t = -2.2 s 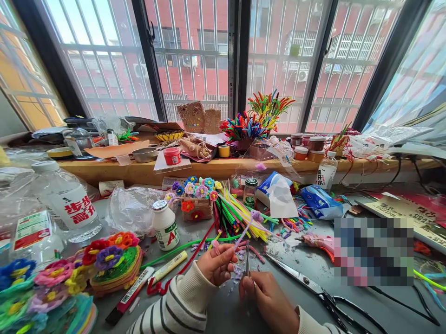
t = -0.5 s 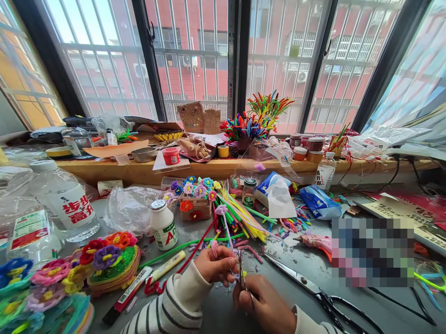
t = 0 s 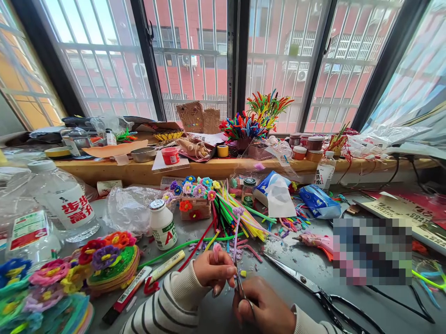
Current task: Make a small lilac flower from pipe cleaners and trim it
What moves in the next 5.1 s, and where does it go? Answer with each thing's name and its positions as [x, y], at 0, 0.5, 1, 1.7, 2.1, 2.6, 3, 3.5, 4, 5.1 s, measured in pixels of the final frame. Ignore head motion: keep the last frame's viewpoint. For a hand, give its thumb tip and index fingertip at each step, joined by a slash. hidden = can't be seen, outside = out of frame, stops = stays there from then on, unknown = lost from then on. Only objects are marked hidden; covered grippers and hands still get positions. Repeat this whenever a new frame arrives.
lilac pipe cleaner flower with stem: [236, 234] [234, 235] [236, 238] [231, 236] [231, 238] [235, 232] [236, 240] [234, 233] [242, 240] [244, 238]
right hand: [243, 304]/[240, 331] [238, 302]/[253, 319] [240, 298]/[246, 327] [238, 297]/[251, 318] [235, 297]/[254, 318] [240, 294]/[247, 326] [240, 299]/[243, 331] [236, 296]/[253, 318] [245, 298]/[238, 327] [243, 305]/[238, 314]

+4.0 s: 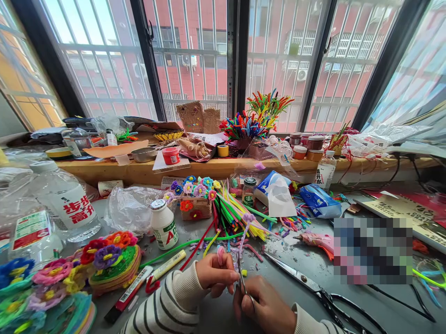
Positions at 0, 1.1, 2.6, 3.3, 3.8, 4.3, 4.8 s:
right hand: [246, 296]/[239, 326] [244, 304]/[239, 312] [245, 300]/[243, 322] [239, 290]/[250, 315] [250, 295]/[236, 319] [242, 292]/[245, 318] [248, 287]/[239, 313]

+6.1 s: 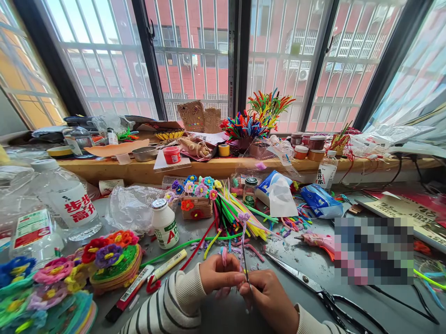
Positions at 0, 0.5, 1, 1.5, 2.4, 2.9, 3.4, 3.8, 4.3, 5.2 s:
lilac pipe cleaner flower with stem: [243, 238] [242, 243] [241, 243] [242, 244] [240, 245] [238, 244] [237, 244] [236, 244] [236, 244] [228, 236]
left hand: [243, 275]/[239, 274] [241, 267]/[234, 271] [241, 268]/[234, 272] [241, 263]/[234, 266] [240, 262]/[234, 268] [239, 260]/[234, 265] [239, 260]/[232, 265] [239, 261]/[232, 265] [239, 261]/[232, 265] [232, 257]/[226, 258]
right hand: [242, 287]/[252, 311] [244, 295]/[255, 318] [245, 295]/[252, 320] [244, 292]/[255, 312] [243, 295]/[253, 312] [244, 296]/[253, 314] [240, 295]/[253, 311] [240, 295]/[255, 310] [240, 293]/[258, 312] [239, 291]/[242, 316]

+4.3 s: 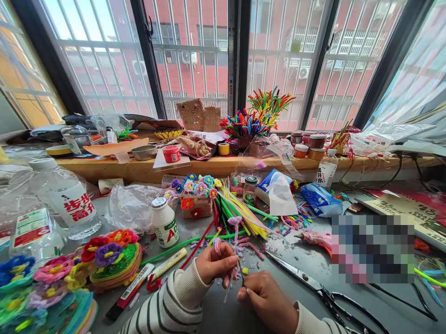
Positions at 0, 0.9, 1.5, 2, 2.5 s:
lilac pipe cleaner flower with stem: [236, 242] [228, 234] [222, 240] [231, 250] [227, 246]
small metal scissors: [242, 278] [238, 272] [236, 279] [233, 285] [233, 283]
left hand: [239, 260]/[232, 263] [231, 256]/[226, 256] [228, 260]/[224, 263] [234, 275]/[229, 276] [231, 268]/[225, 271]
right hand: [240, 291]/[257, 310] [239, 290]/[242, 313] [222, 295]/[239, 308] [220, 307]/[245, 312] [223, 303]/[244, 307]

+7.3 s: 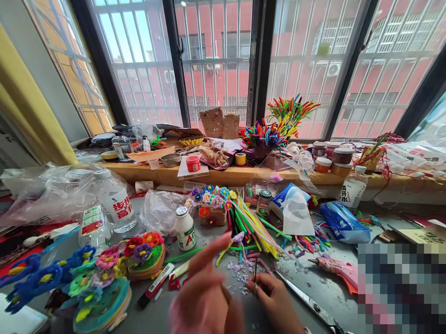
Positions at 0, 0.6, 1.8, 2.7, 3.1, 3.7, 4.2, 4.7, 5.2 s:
small metal scissors: [255, 275] [250, 265] [247, 266] [239, 281] [246, 271] [250, 265] [250, 267] stops
right hand: [247, 283]/[250, 294] [243, 269]/[249, 282] [241, 273]/[242, 292] [235, 294]/[252, 302] [240, 279]/[255, 297] [247, 272]/[254, 295] [251, 276]/[253, 299] [248, 277]/[258, 296] [257, 280]/[248, 304]

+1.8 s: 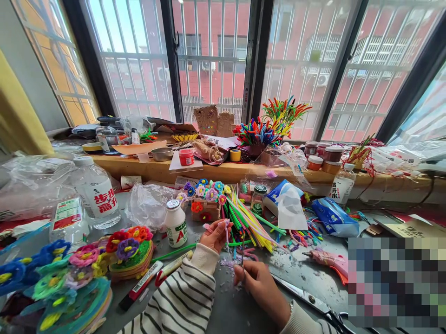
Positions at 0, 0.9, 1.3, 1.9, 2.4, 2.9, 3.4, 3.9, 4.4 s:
lilac pipe cleaner flower with stem: [227, 238] [232, 243] [238, 236] [242, 235] [242, 235] [241, 236] [243, 240] [245, 244] [242, 240]
small metal scissors: [242, 260] [234, 274] [241, 264] [245, 258] [246, 260] [246, 263] [247, 263] [249, 263] [249, 259]
left hand: [227, 222]/[226, 220] [232, 229]/[233, 227] [232, 228]/[230, 220] [247, 244]/[240, 256] [246, 245]/[239, 257] [247, 247]/[240, 261] [246, 250]/[238, 265] [251, 258]/[240, 270] [244, 253]/[234, 267]
right hand: [236, 266]/[237, 287] [230, 288]/[248, 297] [235, 273]/[251, 291] [243, 264]/[249, 289] [247, 268]/[248, 294] [244, 270]/[254, 290] [254, 271]/[244, 298] [254, 274]/[249, 298] [251, 272]/[252, 293]

